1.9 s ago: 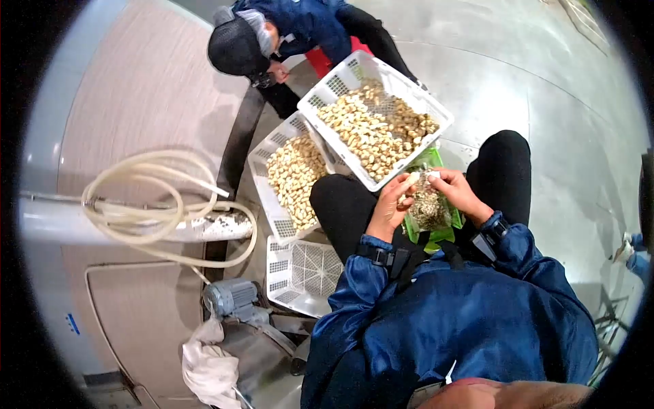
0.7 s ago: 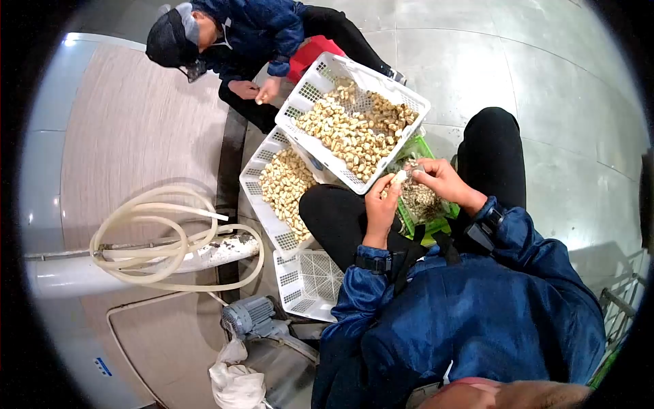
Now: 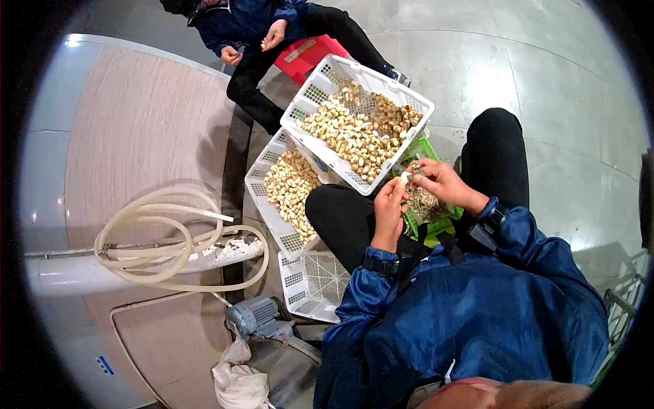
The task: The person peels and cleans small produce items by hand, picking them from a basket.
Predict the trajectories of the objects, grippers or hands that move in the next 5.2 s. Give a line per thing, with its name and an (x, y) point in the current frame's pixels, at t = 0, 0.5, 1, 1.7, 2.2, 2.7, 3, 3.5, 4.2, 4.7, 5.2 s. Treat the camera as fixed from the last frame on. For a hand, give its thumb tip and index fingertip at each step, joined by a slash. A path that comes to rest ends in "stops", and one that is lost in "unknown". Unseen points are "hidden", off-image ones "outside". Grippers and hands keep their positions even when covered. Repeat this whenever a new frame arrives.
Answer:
small pale produce piece: hidden hidden hidden hidden hidden hidden (404, 199) (404, 201) (346, 181) (396, 181) (395, 182)
left hand: (399, 181)/(404, 179) (401, 182)/(403, 175) (401, 182)/(408, 181) (399, 182)/(399, 183) (393, 182)/(404, 189) (392, 180)/(407, 191) (391, 181)/(407, 190) (390, 183)/(403, 192) (340, 181)/(339, 178) (393, 184)/(391, 176) (389, 183)/(391, 174)

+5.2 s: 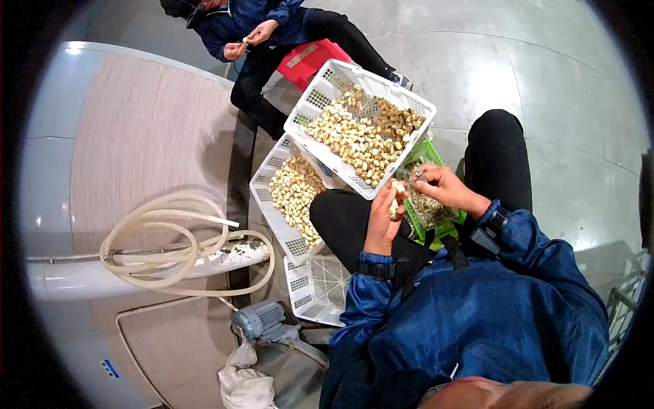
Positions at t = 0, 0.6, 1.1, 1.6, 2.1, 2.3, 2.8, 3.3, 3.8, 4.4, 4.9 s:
small pale produce piece: (398, 186) (399, 186) (402, 188) (404, 189) (402, 190) (407, 193) (407, 199) (406, 198) stops
left hand: (392, 187)/(393, 179) (394, 192)/(396, 177) (399, 192)/(401, 181) (401, 195)/(401, 183) (400, 195)/(399, 183) (407, 199)/(404, 187) (409, 206)/(402, 188) (407, 205)/(397, 184) (398, 199)/(398, 186) (399, 196)/(399, 191) (402, 194)/(400, 195)
right hand: (418, 187)/(425, 193) (414, 188)/(408, 189) (416, 192)/(413, 193) (419, 190)/(418, 196) (418, 190)/(416, 194) (418, 189)/(419, 194) (418, 192)/(423, 198) stops

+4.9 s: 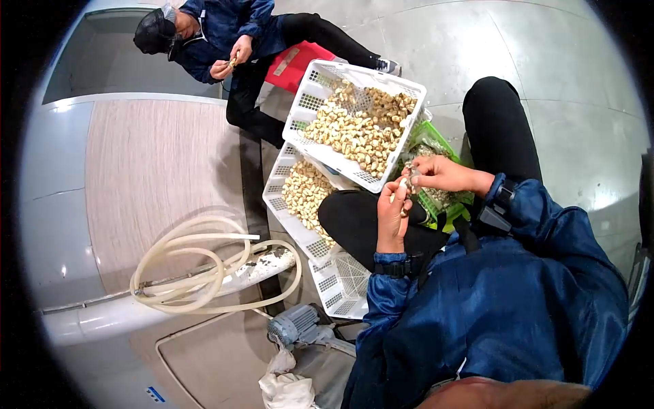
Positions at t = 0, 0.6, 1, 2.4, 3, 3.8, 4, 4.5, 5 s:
small metal peeling knife: (412, 177) (411, 173) (409, 172) (412, 171) (411, 175) (416, 163) stops
small pale produce piece: hidden hidden (402, 201) (403, 204) (401, 204) (348, 203) (394, 195) (403, 188) (402, 184)
small pale produce piece: hidden hidden (405, 212) (405, 213) (404, 213) (354, 208) (397, 206) (409, 198) (405, 207)
left hand: (401, 185)/(399, 186) (396, 185)/(400, 186) (392, 183)/(398, 176) (397, 185)/(398, 182) (392, 183)/(397, 178) (339, 192)/(338, 188) (396, 194)/(388, 185) (401, 185)/(401, 175) (398, 184)/(398, 173)
right hand: (415, 182)/(419, 188) (414, 176)/(416, 185) (413, 174)/(417, 181) (413, 174)/(408, 182) (415, 180)/(418, 185) (416, 163)/(425, 171) (417, 163)/(425, 171) (419, 163)/(425, 171) (415, 166)/(419, 177)

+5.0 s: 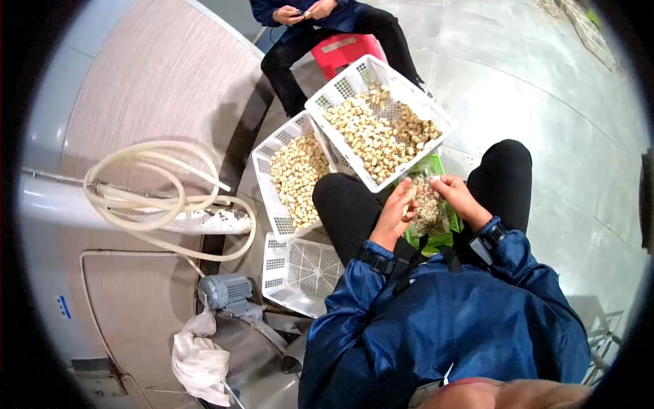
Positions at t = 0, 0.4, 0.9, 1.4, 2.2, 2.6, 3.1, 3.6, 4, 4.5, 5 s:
right hand: (431, 180)/(429, 192) (429, 184)/(429, 195) (428, 189)/(429, 197) stops

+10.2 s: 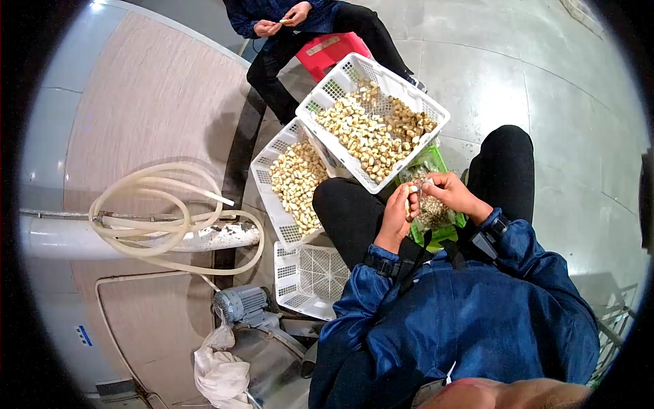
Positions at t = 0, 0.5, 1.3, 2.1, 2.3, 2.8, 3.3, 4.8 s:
small pale produce piece: (412, 189) (307, 168) hidden hidden hidden hidden hidden hidden
small pale produce piece: (408, 209) (336, 190) (409, 186) stops
left hand: (404, 185)/(414, 185) (301, 177)/(317, 173) (407, 187)/(403, 177) (409, 185)/(410, 179) (413, 188)/(412, 179) (414, 190)/(411, 180) (412, 187)/(411, 179) (406, 184)/(414, 186)

